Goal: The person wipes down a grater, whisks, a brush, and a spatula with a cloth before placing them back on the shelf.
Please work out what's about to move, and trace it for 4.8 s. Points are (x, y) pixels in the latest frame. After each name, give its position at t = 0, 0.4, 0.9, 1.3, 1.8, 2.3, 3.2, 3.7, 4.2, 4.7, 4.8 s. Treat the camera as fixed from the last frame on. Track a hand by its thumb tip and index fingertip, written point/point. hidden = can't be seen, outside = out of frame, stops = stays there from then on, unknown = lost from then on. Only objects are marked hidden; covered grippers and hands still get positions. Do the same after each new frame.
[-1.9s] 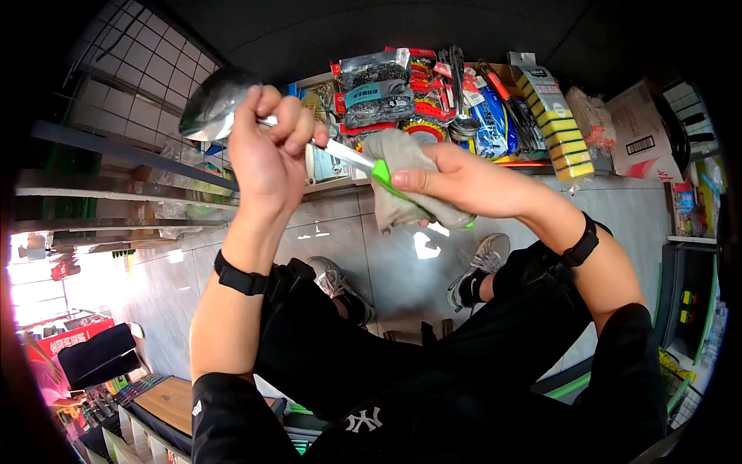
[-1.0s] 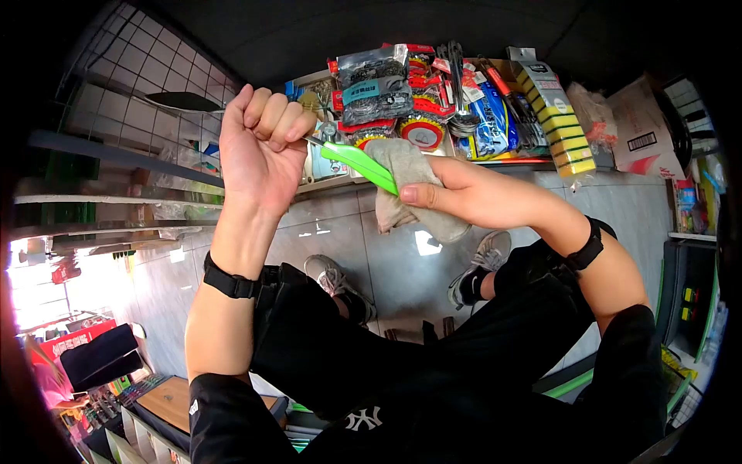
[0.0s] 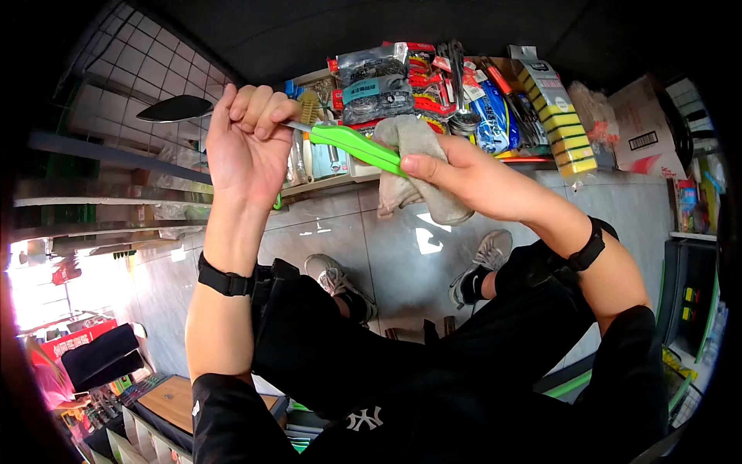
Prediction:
metal spatula with green handle: (299, 126) (294, 138) (314, 156) (337, 162) (343, 162) (305, 145) (289, 136) (304, 109) (321, 149) (258, 137) (254, 136)
gray cleaning cloth: (415, 166) (419, 189) (399, 184) (387, 174) (390, 184) (420, 153) (417, 162) (436, 153) (482, 197) (549, 345) (551, 335)
left hand: (238, 82)/(232, 120) (220, 88)/(220, 129) (253, 96)/(252, 141) (304, 110)/(308, 155) (279, 82)/(275, 134) (233, 82)/(229, 129) (223, 92)/(222, 130) (359, 123)/(362, 114) (343, 162)/(334, 166) (269, 149)/(267, 154) (262, 146)/(262, 148)
right hand: (402, 161)/(417, 177) (416, 170)/(392, 189) (394, 197)/(399, 199) (373, 188)/(399, 183) (388, 157)/(376, 192) (410, 172)/(426, 178) (403, 161)/(422, 166) (425, 143)/(449, 160) (552, 164)/(535, 159) (619, 400)/(616, 360) (576, 400)/(570, 361)

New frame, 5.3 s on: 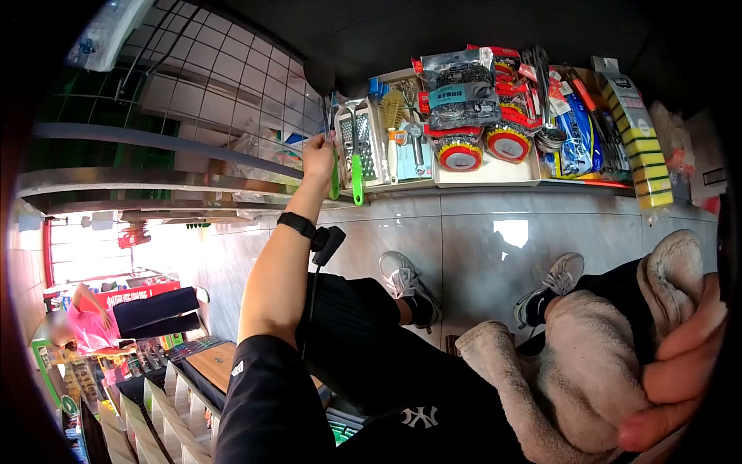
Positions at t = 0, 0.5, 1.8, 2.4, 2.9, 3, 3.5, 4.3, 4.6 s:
metal spatula with green handle: (328, 130) (331, 136) (352, 138) (355, 144) (358, 150) (360, 155) (355, 145) (338, 138) (337, 138)
gray cleaning cloth: (586, 371) (584, 371) (570, 345) (547, 348) (535, 350) (529, 347) (522, 344) stops
flat grater with green handle: (356, 152) (356, 152) (356, 152) (356, 152) (367, 162) (367, 166) (361, 159) (344, 152) (342, 153)
left hand: (329, 139)/(335, 136) (338, 149)/(334, 146) (359, 143)/(346, 145) (364, 156)/(350, 154) (374, 175)/(352, 166) (374, 179)/(357, 171) (365, 167)/(351, 163) (347, 148)/(335, 147) (345, 149)/(332, 147)
right hand: (575, 431)/(580, 398) (571, 429)/(577, 395) (555, 432)/(550, 401) outside (494, 339)/(478, 333) (487, 332)/(479, 324) (481, 325)/(477, 316) (483, 313)/(478, 308) (481, 314)/(477, 310)

